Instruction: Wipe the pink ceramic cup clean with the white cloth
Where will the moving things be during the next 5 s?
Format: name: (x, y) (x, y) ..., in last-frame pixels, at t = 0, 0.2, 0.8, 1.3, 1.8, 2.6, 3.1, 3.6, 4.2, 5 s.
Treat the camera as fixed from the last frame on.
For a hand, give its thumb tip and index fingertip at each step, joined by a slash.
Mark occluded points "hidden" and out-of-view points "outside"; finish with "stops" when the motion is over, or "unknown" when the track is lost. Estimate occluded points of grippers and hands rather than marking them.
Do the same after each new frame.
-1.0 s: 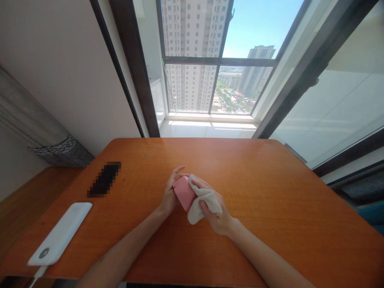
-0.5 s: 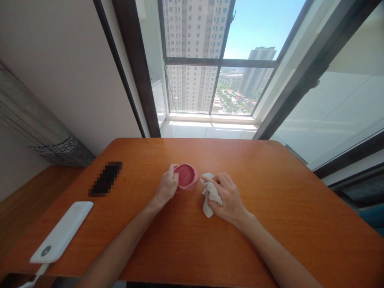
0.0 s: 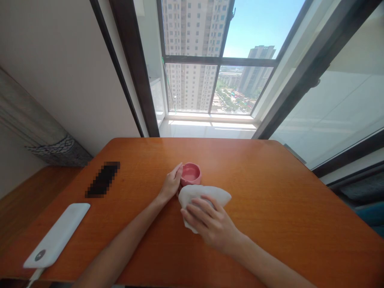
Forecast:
pink ceramic cup: (191, 174) (190, 176) (191, 176) (191, 176) (190, 176) (258, 170) stops
white cloth: (203, 200) (198, 210) (195, 215) (195, 215) (195, 215) (195, 215) (195, 215) (283, 187) (295, 204) (294, 204)
left hand: (182, 167)/(183, 164) (175, 167)/(181, 165) (169, 171)/(171, 164) (169, 171)/(171, 164) (169, 171)/(171, 164) (168, 171)/(171, 163) (168, 171)/(170, 164) (169, 171)/(170, 164) (170, 170)/(173, 165) unknown
right hand: (194, 220)/(182, 212) (182, 264)/(174, 221) (216, 183)/(214, 171) (216, 181)/(213, 170) (193, 186)/(193, 181) (259, 176)/(261, 176) (191, 251)/(186, 210) (288, 204)/(282, 185) (266, 203)/(263, 189) (223, 186)/(218, 182)

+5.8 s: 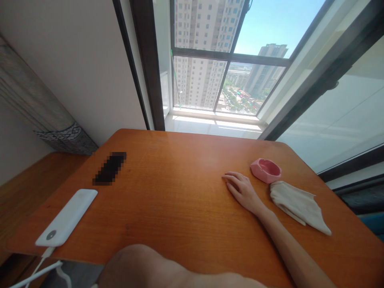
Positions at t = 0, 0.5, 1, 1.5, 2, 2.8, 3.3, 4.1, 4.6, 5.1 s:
pink ceramic cup: (266, 170) (266, 170) (261, 168) (200, 179) (202, 178) (202, 178) (200, 178) (188, 179) (194, 182) (193, 179)
white cloth: (299, 206) (299, 206) (299, 206) (299, 206) (304, 206) (203, 218) (234, 187) (198, 187) (206, 197) (210, 187)
right hand: (229, 183)/(223, 179) (244, 176)/(238, 173) (257, 174)/(254, 170) (207, 191)/(198, 189) (267, 189)/(272, 180) (203, 257)/(193, 222) (255, 181)/(238, 177) (190, 197)/(186, 188) (196, 195)/(198, 201) (201, 199)/(190, 196)

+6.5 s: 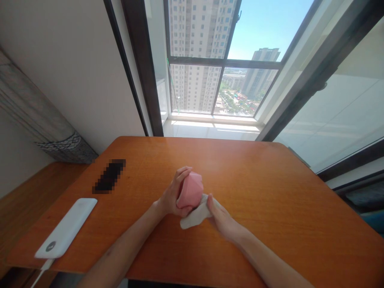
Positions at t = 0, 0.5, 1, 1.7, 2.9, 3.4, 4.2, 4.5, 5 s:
pink ceramic cup: (190, 191) (191, 184) (195, 191) (193, 191) (193, 187) (196, 194) (199, 195) (194, 186) (198, 191)
white cloth: (197, 213) (210, 189) (206, 212) (203, 212) (214, 189) (208, 219) (216, 206) (213, 197) (215, 207)
left hand: (191, 207)/(188, 170) (178, 178)/(200, 178) (195, 221)/(195, 173) (196, 213)/(192, 172) (184, 184)/(199, 171) (198, 215)/(195, 175) (198, 225)/(199, 186) (181, 181)/(202, 173) (199, 219)/(199, 181)
right hand: (203, 199)/(188, 206) (199, 203)/(189, 199) (202, 200)/(198, 208) (202, 198)/(196, 209) (202, 207)/(193, 206) (206, 203)/(198, 209) (201, 206)/(201, 203) (204, 204)/(196, 202) (205, 197)/(200, 199)

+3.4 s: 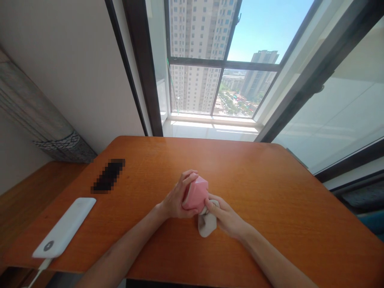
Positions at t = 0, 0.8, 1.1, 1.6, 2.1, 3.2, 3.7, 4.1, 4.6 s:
pink ceramic cup: (196, 194) (199, 195) (194, 186) (198, 191) (196, 187) (198, 195) (200, 194) (194, 190) (199, 196)
white cloth: (208, 218) (216, 206) (213, 197) (215, 207) (204, 206) (218, 211) (219, 206) (209, 203) (219, 208)
left hand: (198, 214)/(195, 175) (198, 225)/(199, 185) (181, 181)/(202, 173) (199, 219)/(199, 180) (198, 198)/(197, 171) (199, 218)/(197, 176) (198, 218)/(201, 181) (187, 180)/(205, 178) (198, 219)/(202, 179)
right hand: (206, 203)/(198, 209) (201, 206)/(200, 203) (204, 204)/(196, 202) (205, 197)/(200, 199) (198, 207)/(195, 207) (211, 196)/(204, 196) (215, 184)/(205, 187) (203, 216)/(193, 211) (208, 194)/(203, 192)

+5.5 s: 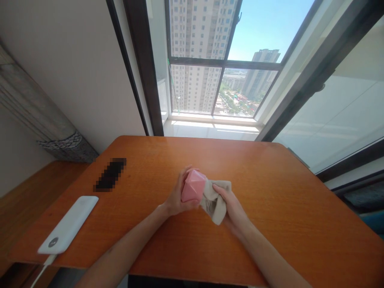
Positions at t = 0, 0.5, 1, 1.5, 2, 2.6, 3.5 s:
pink ceramic cup: (194, 187) (186, 194) (191, 196) (195, 187) (184, 179) (187, 183) (188, 178)
white cloth: (215, 200) (199, 189) (203, 191) (202, 181) (199, 178) (194, 180) (200, 175)
left hand: (197, 204)/(192, 169) (193, 195)/(199, 192) (195, 194)/(199, 189) (203, 197)/(200, 178) (188, 184)/(184, 176) (191, 188)/(191, 174) (190, 183)/(185, 172)
right hand: (216, 186)/(211, 185) (198, 218)/(192, 182) (202, 191)/(195, 177) (204, 185)/(199, 172) (198, 182)/(200, 164) (198, 183)/(194, 168) (200, 180)/(200, 165)

